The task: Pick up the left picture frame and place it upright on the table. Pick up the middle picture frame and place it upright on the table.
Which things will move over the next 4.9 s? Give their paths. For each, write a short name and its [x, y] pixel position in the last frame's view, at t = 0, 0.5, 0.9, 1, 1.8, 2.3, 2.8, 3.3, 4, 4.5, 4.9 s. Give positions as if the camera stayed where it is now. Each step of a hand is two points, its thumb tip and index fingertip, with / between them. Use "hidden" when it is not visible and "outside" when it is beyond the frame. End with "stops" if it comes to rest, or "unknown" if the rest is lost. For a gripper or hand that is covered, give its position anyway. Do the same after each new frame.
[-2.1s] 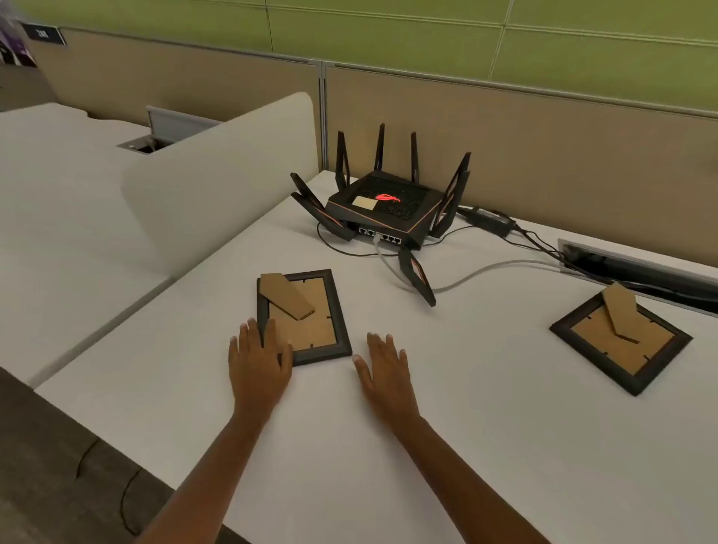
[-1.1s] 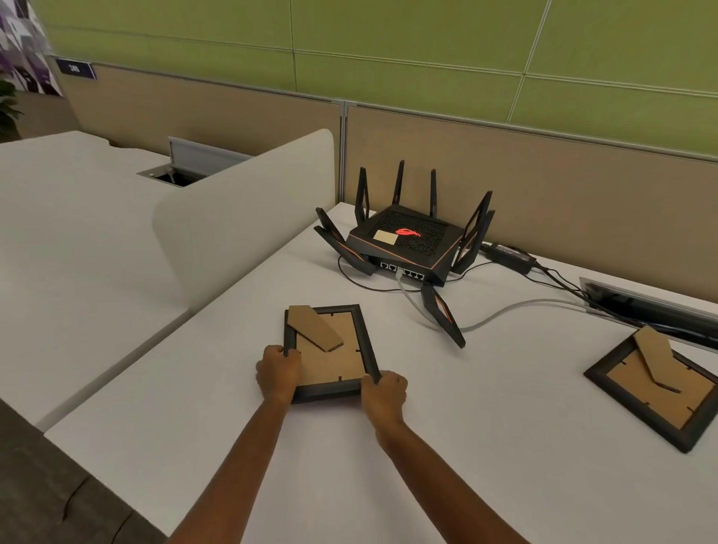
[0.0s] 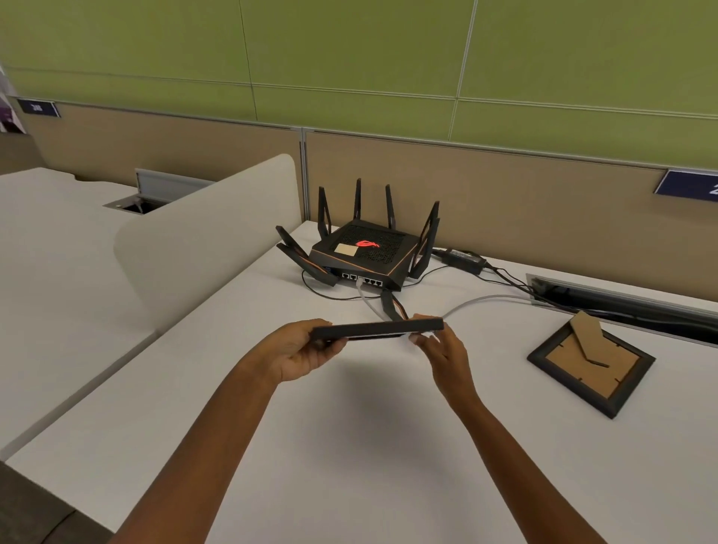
dark wooden picture frame with donut print: [377, 330] [453, 344] [501, 357] [502, 360] [466, 363] [457, 357] [463, 356] stops
dark wooden picture frame with colorful flower print: [591, 363] [591, 363] [591, 363] [591, 363] [591, 363] [591, 363] [591, 363] [591, 363] [591, 363] [595, 363] [605, 367]
left hand: [331, 328]/[338, 335] [400, 326]/[411, 367] [421, 338]/[448, 380] [423, 340]/[451, 377] [404, 322]/[442, 336] [396, 318]/[436, 332] [484, 345]/[460, 309] [595, 405]/[568, 371] [566, 377]/[525, 351] [556, 365]/[526, 348] [557, 349]/[540, 359]
right hand: [412, 331]/[407, 321] [498, 337]/[498, 330] [545, 351]/[540, 347] [547, 354]/[541, 352] [502, 352]/[495, 351] [491, 344]/[485, 346] [534, 370]/[531, 360] [607, 409]/[612, 390] [657, 426]/[637, 392] [609, 409]/[630, 387] [630, 416]/[636, 392]

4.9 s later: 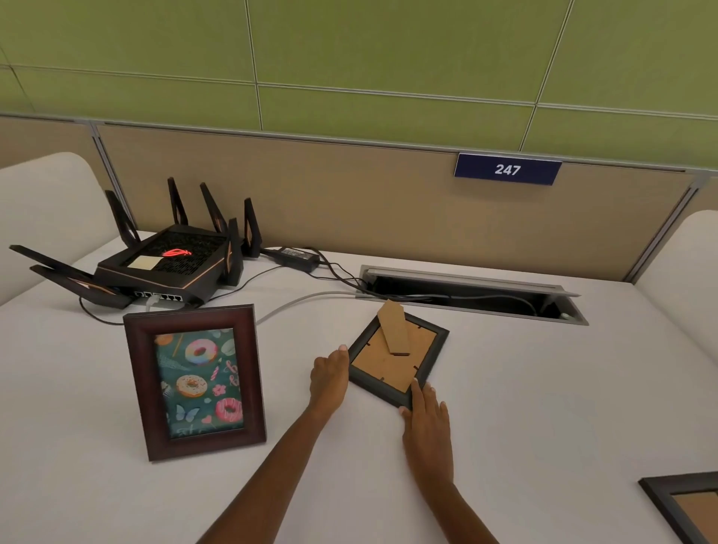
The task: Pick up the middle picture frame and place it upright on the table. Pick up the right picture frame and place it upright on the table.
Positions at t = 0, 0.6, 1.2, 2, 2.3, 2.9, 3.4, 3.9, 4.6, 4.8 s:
dark wooden picture frame with colorful flower print: [396, 354] [400, 360] [423, 357] [440, 345] [417, 354] [384, 369] stops
left hand: [342, 346]/[339, 356] [353, 350]/[351, 370] [383, 358]/[387, 362] [362, 317]/[372, 346] [343, 319]/[368, 335] [321, 334]/[357, 337] [322, 342]/[360, 347] [379, 411]/[360, 355] [420, 496]/[425, 453] [443, 500]/[447, 452]
right hand: [406, 403]/[418, 376] [427, 407]/[433, 381] [463, 387]/[467, 359] [480, 353]/[474, 346] [459, 354]/[448, 349] [424, 368]/[416, 365] [419, 369]/[410, 366] [441, 395]/[441, 384] [473, 497]/[476, 461] [495, 506]/[499, 470]

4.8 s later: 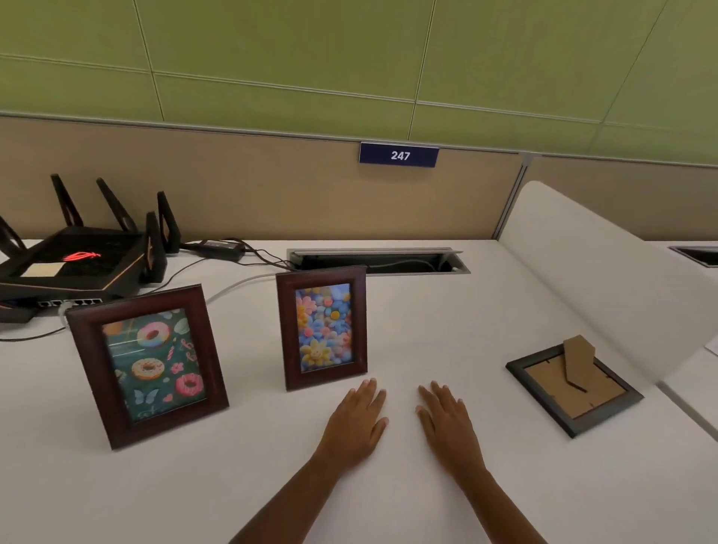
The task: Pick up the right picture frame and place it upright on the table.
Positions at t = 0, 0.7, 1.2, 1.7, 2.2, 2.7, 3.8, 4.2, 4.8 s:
dark wooden picture frame with Happy Birthday print: [574, 386] [574, 386] [569, 386] [561, 382] [559, 374] [541, 354] [455, 322] [438, 313] [432, 311]
left hand: [385, 411]/[384, 379] [511, 381]/[495, 355] [535, 368]/[517, 355] [521, 366]/[531, 368] [537, 355]/[541, 359] [518, 342]/[522, 347] [405, 301]/[418, 307] [392, 292]/[422, 296] [393, 303]/[404, 303]
right hand: [422, 405]/[422, 382] [574, 392]/[576, 380] [577, 392]/[591, 376] [584, 384]/[590, 372] [601, 390]/[598, 372] [579, 368]/[574, 347] [484, 316]/[481, 305] [460, 307]/[460, 300] [456, 307]/[453, 299]

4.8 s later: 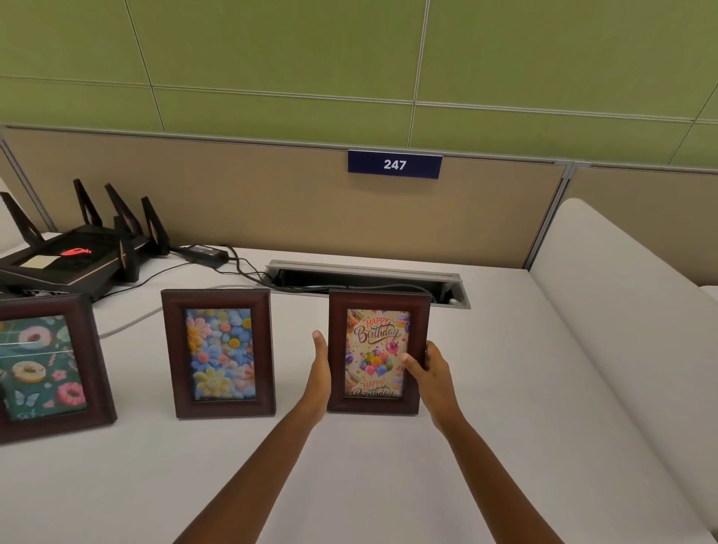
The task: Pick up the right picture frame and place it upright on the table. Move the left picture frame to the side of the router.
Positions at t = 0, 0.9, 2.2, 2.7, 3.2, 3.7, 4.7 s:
dark wooden picture frame with donut print: [39, 368] [39, 368] [39, 368] [42, 365] [12, 362] outside outside
left hand: [322, 336]/[349, 338] [313, 442]/[298, 400] [7, 407]/outside outside/[40, 360] outside/[14, 343] outside outside
right hand: [402, 353]/[405, 342] [382, 429]/[406, 395] [101, 392]/[136, 367] [77, 397]/[85, 377] [49, 400]/[45, 373] outside outside

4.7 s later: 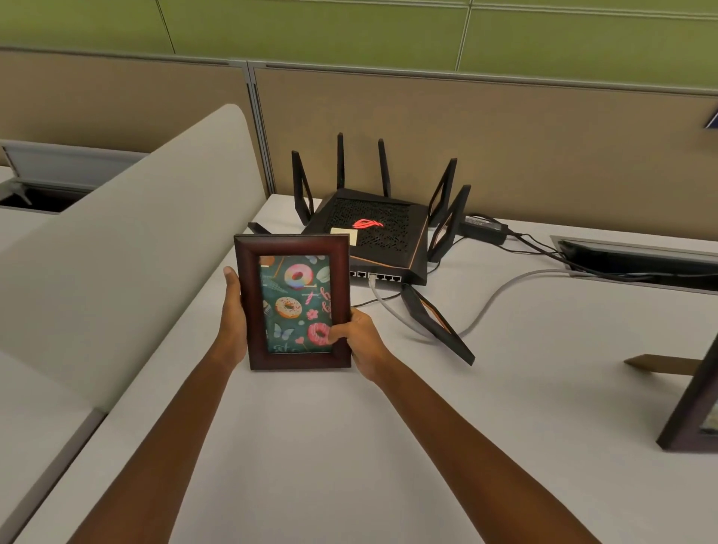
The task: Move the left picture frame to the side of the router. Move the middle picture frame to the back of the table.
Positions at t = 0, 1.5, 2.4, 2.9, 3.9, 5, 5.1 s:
dark wooden picture frame with colorful flower print: [696, 409] [696, 409] [717, 376] [711, 375] [661, 278] [674, 281] [674, 281]
left hand: [232, 270]/[275, 275] [567, 389]/[542, 341] [692, 389]/[656, 364] [673, 405]/[648, 386] [613, 293]/[599, 287] [624, 351]/[588, 323] [637, 367]/[600, 337]
right hand: [322, 346]/[316, 317] [677, 445]/[651, 423] outside outside [678, 288]/[680, 280] [671, 342]/[699, 323] [680, 355]/[705, 335]

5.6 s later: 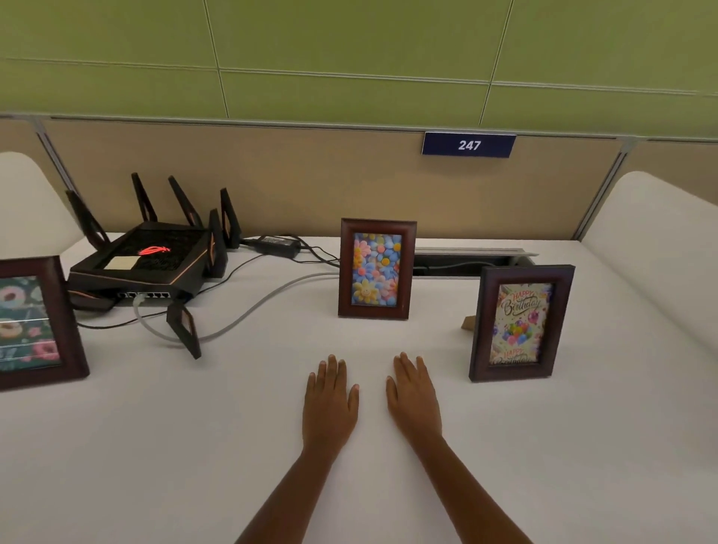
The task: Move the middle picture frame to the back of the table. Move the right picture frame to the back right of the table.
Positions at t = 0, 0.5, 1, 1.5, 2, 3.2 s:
dark wooden picture frame with Happy Birthday print: [519, 323] [519, 323] [519, 323] [515, 324] [509, 322] [603, 277]
left hand: [355, 383]/[339, 354] [352, 394]/[340, 363] [436, 373]/[418, 345] [481, 355]/[465, 334] [471, 353]/[456, 337] [562, 293]/[550, 281]
right hand: [392, 375]/[400, 351] [405, 394]/[408, 370] [506, 378]/[498, 361] [542, 335]/[533, 331] [516, 344]/[510, 325] [605, 297]/[604, 285]

